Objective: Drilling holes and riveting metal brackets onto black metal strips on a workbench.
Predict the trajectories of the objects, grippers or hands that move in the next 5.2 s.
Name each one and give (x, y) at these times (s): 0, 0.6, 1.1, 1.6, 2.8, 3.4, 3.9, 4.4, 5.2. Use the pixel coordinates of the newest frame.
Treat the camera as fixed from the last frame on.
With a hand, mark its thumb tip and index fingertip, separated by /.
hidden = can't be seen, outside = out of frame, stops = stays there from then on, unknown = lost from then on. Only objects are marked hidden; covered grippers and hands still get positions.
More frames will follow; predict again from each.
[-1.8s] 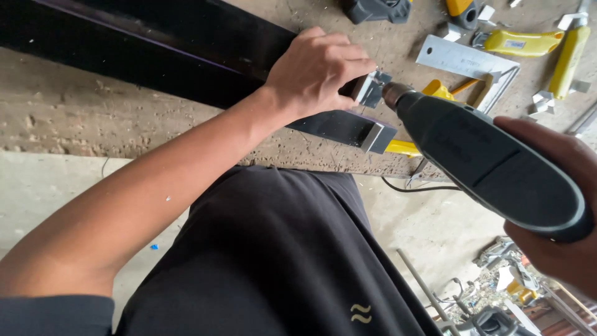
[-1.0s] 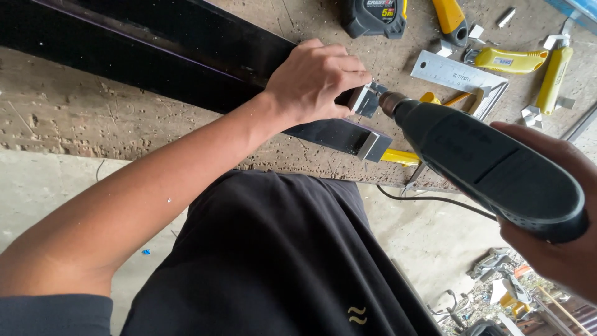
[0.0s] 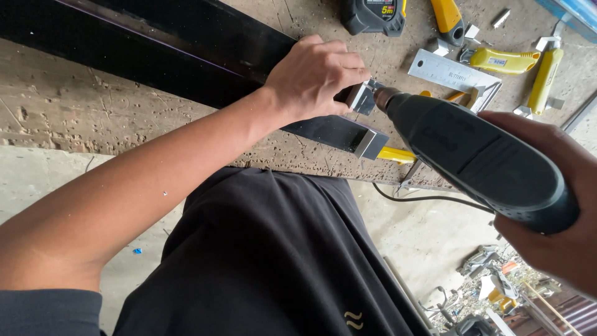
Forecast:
dark green corded electric drill: (476, 157) (467, 161) (457, 164) (444, 159) (492, 147) (488, 143) (493, 144) (494, 150) (525, 126)
left hand: (348, 118)/(368, 73) (347, 119)/(371, 70) (349, 118)/(374, 68) (348, 113)/(373, 67) (352, 114)/(374, 73) (352, 115)/(373, 72) (351, 114)/(371, 74) (351, 114)/(374, 74) (362, 109)/(380, 68)
right hand: (500, 213)/(481, 117) (497, 223)/(473, 126) (507, 221)/(465, 126) (514, 211)/(450, 118) (486, 200)/(500, 146) (496, 235)/(493, 190) (494, 206)/(498, 162) (496, 192)/(506, 123) unknown

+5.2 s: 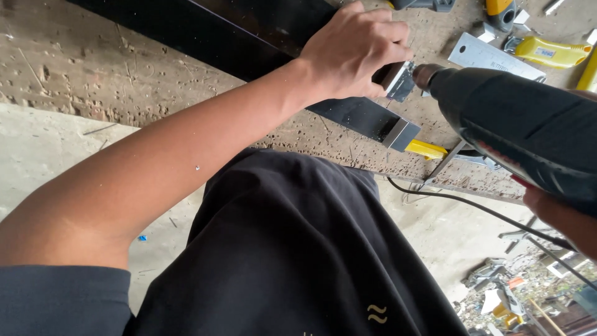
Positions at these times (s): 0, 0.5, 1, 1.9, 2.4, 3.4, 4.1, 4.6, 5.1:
dark green corded electric drill: (551, 131) (555, 129) (592, 223) (586, 161) (577, 161) stops
hand riveter with yellow handles: (440, 151) (440, 151) (440, 151) (440, 151) (440, 151) (514, 284) (464, 198) (435, 158) (420, 149)
left hand: (384, 98)/(407, 54) (393, 91)/(400, 55) (394, 95)/(419, 60) (386, 91)/(403, 61) (377, 89)/(401, 52) (376, 83)/(402, 43) (380, 77)/(411, 42) (385, 83)/(410, 37) (399, 105)/(417, 11)

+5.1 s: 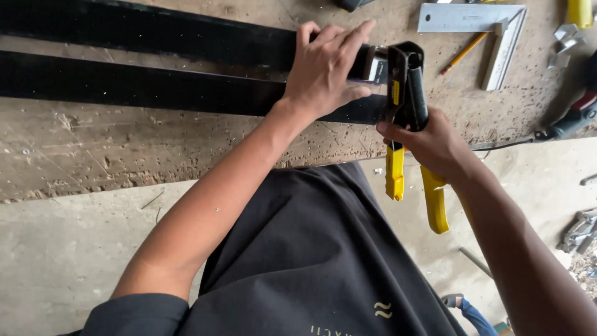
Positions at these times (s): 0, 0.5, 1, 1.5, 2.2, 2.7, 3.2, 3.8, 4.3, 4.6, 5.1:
hand riveter with yellow handles: (409, 126) (400, 118) (428, 129) (421, 125) (406, 119) (422, 128) (406, 125) (471, 173) (504, 240) (422, 128) (333, 228)
left hand: (384, 95)/(369, 18) (369, 82)/(373, 38) (370, 85)/(373, 40) (372, 86)/(371, 41) (371, 81)/(369, 39) (372, 78)/(371, 40) (366, 70)/(368, 43) (369, 90)/(367, 33) (470, 132)/(494, 48) (462, 161)/(487, 92) (371, 225)/(337, 216)
right hand: (381, 127)/(384, 126) (372, 122)/(390, 128) (401, 138)/(413, 130) (404, 133)/(398, 111) (392, 130)/(407, 128) (400, 125)/(411, 128) (376, 136)/(391, 141) (445, 185)/(449, 196) (495, 266)/(492, 285) (579, 49)/(570, 32) outside

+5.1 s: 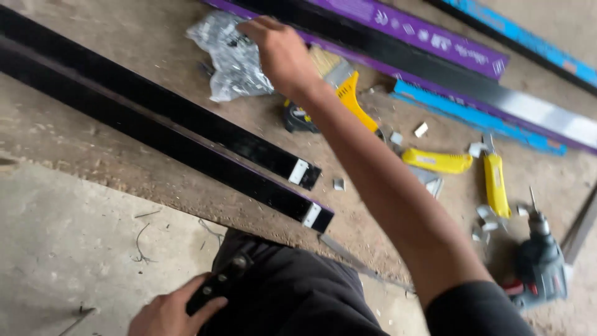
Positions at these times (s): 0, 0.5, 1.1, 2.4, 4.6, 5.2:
dark green corded electric drill: (539, 266) (539, 266) (539, 266) (539, 266) hidden (311, 257)
hand riveter with yellow handles: (213, 289) (219, 225) (211, 177) (250, 210) (447, 228) (447, 228)
left hand: (226, 294)/(215, 276) (217, 216)/(214, 194) (187, 172)/(196, 138) (265, 250)/(269, 207) (293, 180)/(304, 152) (291, 184)/(302, 156)
right hand: (267, 43)/(245, 32) (265, 49)/(264, 59) (255, 41)/(255, 50) (300, 255)/(298, 248) unknown

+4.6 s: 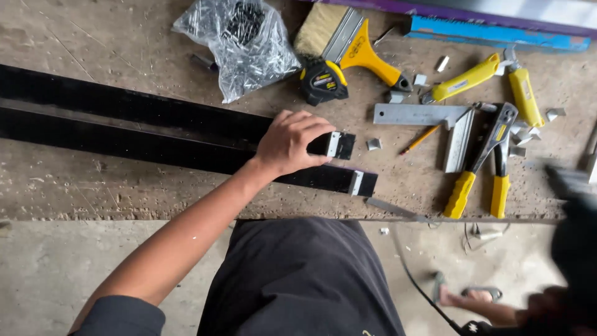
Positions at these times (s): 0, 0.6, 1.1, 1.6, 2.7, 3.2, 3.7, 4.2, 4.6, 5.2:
dark green corded electric drill: hidden (399, 239) (384, 246) (389, 221) (376, 213) (361, 193) (578, 233) (588, 216) (429, 215) (417, 221)
left hand: (328, 161)/(333, 129) (327, 165)/(332, 134) (323, 164)/(330, 133) (321, 163)/(329, 135) (322, 165)/(326, 137) (320, 163)/(326, 130) (330, 173)/(328, 134) (327, 171)/(324, 138) (329, 167)/(327, 135) (328, 169)/(329, 136)

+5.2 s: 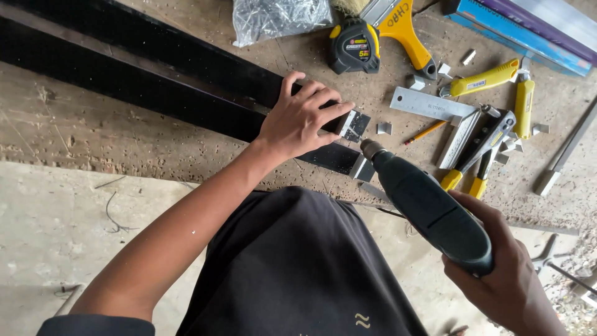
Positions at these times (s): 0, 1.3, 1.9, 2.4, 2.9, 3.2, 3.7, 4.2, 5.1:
dark green corded electric drill: (431, 210) (412, 173) (553, 234) (532, 181) (545, 182) stops
hand riveter with yellow handles: (483, 154) (483, 154) (483, 154) (483, 154) (486, 159) (461, 244) (372, 215) (359, 210) (360, 209)
left hand: (337, 141)/(351, 104) (333, 135)/(351, 104) (343, 140)/(357, 105) (387, 151)/(417, 122) (444, 187)/(450, 173) (477, 232)/(483, 224) (352, 142)/(368, 100) (348, 132)/(360, 103) (347, 135)/(357, 110)
right hand: (449, 261)/(454, 197) (446, 230)/(436, 154) (564, 267)/(551, 255) (537, 200)/(534, 198) (468, 158)/(504, 152) (435, 247)/(469, 229) (364, 197)/(366, 189) (350, 181)/(356, 188) (344, 211)/(361, 200)

